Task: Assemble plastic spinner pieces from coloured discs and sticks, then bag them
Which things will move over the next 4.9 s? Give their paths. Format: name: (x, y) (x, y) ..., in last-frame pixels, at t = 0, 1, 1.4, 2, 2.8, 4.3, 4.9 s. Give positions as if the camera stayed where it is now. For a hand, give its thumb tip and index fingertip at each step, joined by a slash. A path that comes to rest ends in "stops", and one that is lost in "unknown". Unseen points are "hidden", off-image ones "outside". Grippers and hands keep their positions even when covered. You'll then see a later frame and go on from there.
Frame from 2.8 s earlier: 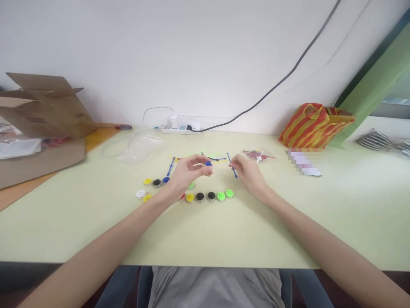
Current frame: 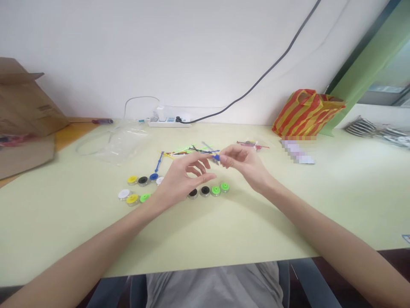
blue disc: (217, 158) (246, 155) (243, 157) stops
blue stick: (212, 152) (242, 153) (244, 155) stops
green disc: (225, 187) (225, 187) (225, 187) (225, 187) (225, 186) (198, 157) (196, 160)
left hand: (217, 175)/(215, 162) (203, 173)/(212, 178) (203, 173)/(211, 179) (200, 170)/(208, 175) (201, 173)/(209, 178) (197, 164)/(199, 155) (196, 165)/(199, 160)
right hand: (220, 158)/(221, 160) (248, 155)/(251, 160) (245, 158)/(248, 163) (229, 157)/(223, 156) (225, 184)/(226, 189) (205, 142)/(201, 146) (213, 142)/(209, 142)

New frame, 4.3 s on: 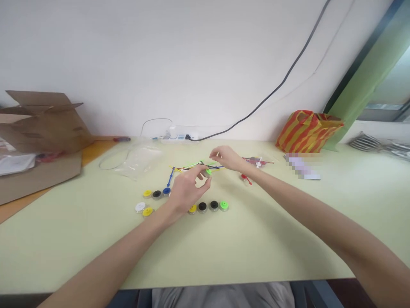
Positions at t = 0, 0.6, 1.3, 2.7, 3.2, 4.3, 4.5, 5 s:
green disc: (209, 172) (206, 175) (207, 177) (223, 183) (223, 190) (226, 191) (230, 189) (237, 179)
green stick: hidden (200, 160) hidden (251, 183) (239, 188) (248, 181) (266, 179) (248, 174)
left hand: (208, 179)/(210, 170) (206, 180)/(209, 175) (205, 181)/(211, 176) (228, 187)/(223, 193) (228, 190)/(218, 203) (229, 197)/(216, 200) (229, 196)/(217, 197) (223, 188)/(215, 196)
right hand: (213, 158)/(210, 161) (221, 157)/(217, 157) (241, 150)/(231, 148) (233, 189)/(223, 186) (231, 194)/(223, 197) (226, 191)/(225, 194) (229, 185)/(229, 189) (241, 178)/(241, 181)

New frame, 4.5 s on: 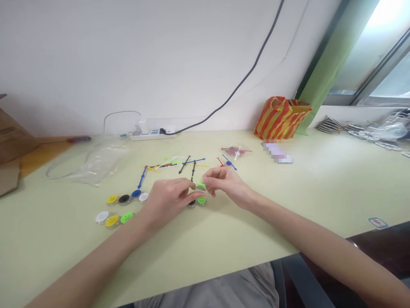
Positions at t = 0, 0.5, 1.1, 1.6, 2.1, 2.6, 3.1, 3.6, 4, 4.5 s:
green disc: (201, 186) (215, 173) (218, 173) (220, 174) (220, 174) (220, 174) (220, 174) (220, 174) (220, 174) hidden
green stick: (200, 181) (215, 168) (222, 171) stops
green disc: (202, 201) (202, 201) (202, 201) (202, 201) (202, 201) (202, 201) (212, 190) (174, 164) (148, 158) (141, 154)
left hand: (203, 193)/(192, 195) (197, 185)/(191, 194) (192, 183)/(193, 192) (192, 183)/(193, 192) (191, 183)/(191, 193) (178, 172)/(179, 183) (186, 180)/(182, 191) (173, 159)/(180, 157) (146, 153)/(146, 154) (138, 148)/(147, 156)
right hand: (201, 182)/(203, 185) (219, 171)/(220, 174) (217, 169)/(217, 160) (220, 173)/(212, 171) (229, 161)/(226, 159) (214, 171)/(207, 171) (214, 190)/(214, 195) (178, 162)/(175, 165) (181, 155)/(178, 156) (172, 157)/(166, 158)

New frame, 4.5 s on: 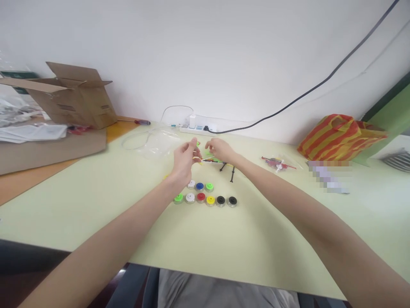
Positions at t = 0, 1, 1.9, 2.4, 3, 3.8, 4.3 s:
green disc: (198, 143) (238, 170) (249, 183) (250, 189) (249, 190) (186, 136) (210, 151)
green stick: (210, 155) (250, 170) (256, 184) (254, 189) (252, 187) hidden hidden
left hand: (200, 137)/(201, 145) (245, 176)/(238, 169) (253, 193)/(241, 183) (257, 196)/(245, 190) (255, 197)/(248, 189) (197, 136)/(193, 139) (201, 139)/(197, 140)
right hand: (212, 152)/(207, 151) (250, 175)/(249, 171) (257, 185)/(254, 187) (253, 188)/(254, 191) (251, 188)/(252, 192) (208, 154)/(206, 150) (206, 153)/(207, 151)

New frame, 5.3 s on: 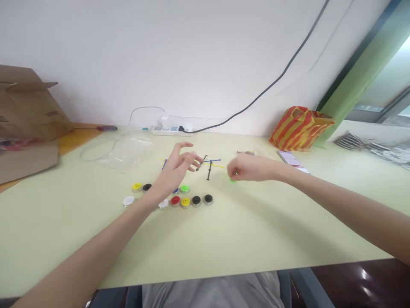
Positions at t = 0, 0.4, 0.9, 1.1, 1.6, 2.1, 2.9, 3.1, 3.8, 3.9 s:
green disc: (233, 179) (244, 181) stops
black disc: (208, 198) (208, 198) (208, 198) (208, 198) (216, 174) (207, 168) (192, 157) (210, 173) (220, 182) (220, 183)
black stick: (202, 162) (202, 162) (202, 162) (202, 162) (202, 162) (202, 162) (202, 155) (221, 174) (234, 182) (233, 182)
left hand: (198, 153)/(195, 148) (187, 148)/(188, 144) (186, 148)/(187, 144) (187, 148)/(189, 144) (200, 155)/(206, 157) (173, 141)/(172, 145) (198, 163)/(191, 158) (214, 180)/(212, 173) (222, 190)/(215, 181) (223, 190)/(215, 182)
right hand: (234, 179)/(235, 182) (250, 177)/(247, 181) (244, 173)/(246, 179) (225, 192)/(220, 187) (216, 180)/(216, 178) (195, 153)/(190, 146) (204, 159)/(207, 160) (219, 172)/(219, 171) (223, 183)/(224, 185) (224, 182)/(224, 184)

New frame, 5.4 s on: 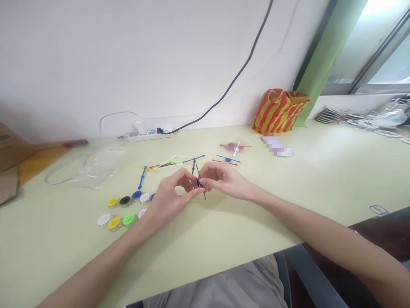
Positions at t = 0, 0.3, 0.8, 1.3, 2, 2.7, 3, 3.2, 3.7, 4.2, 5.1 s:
black disc: (199, 182) (217, 158) (229, 185) stops
black stick: (201, 181) (217, 153) (231, 182) stops
black disc: (181, 203) (181, 203) (181, 203) (181, 203) (181, 203) (189, 203) (190, 172) (172, 163) hidden hidden (164, 156)
black stick: (193, 166) (193, 166) (193, 166) (193, 166) (193, 166) (193, 166) (193, 166) (193, 166) (185, 174) (179, 176) (177, 175)
left hand: (205, 187)/(196, 184) (197, 180)/(194, 170) (185, 178)/(190, 168) (184, 178)/(190, 167) (182, 179)/(188, 165) (175, 170)/(179, 160) (183, 166)/(193, 163) (176, 161)/(179, 158) (171, 159)/(171, 159) (170, 157)/(169, 157) (164, 154)/(165, 153)
right hand: (199, 183)/(203, 182) (218, 161)/(219, 162) (229, 183)/(233, 184) (229, 180)/(233, 172) (229, 174)/(232, 171) (188, 207)/(187, 206) (190, 176)/(184, 174) (186, 164)/(176, 154) (196, 167)/(193, 171) (190, 172)/(188, 174) (181, 176)/(180, 174)

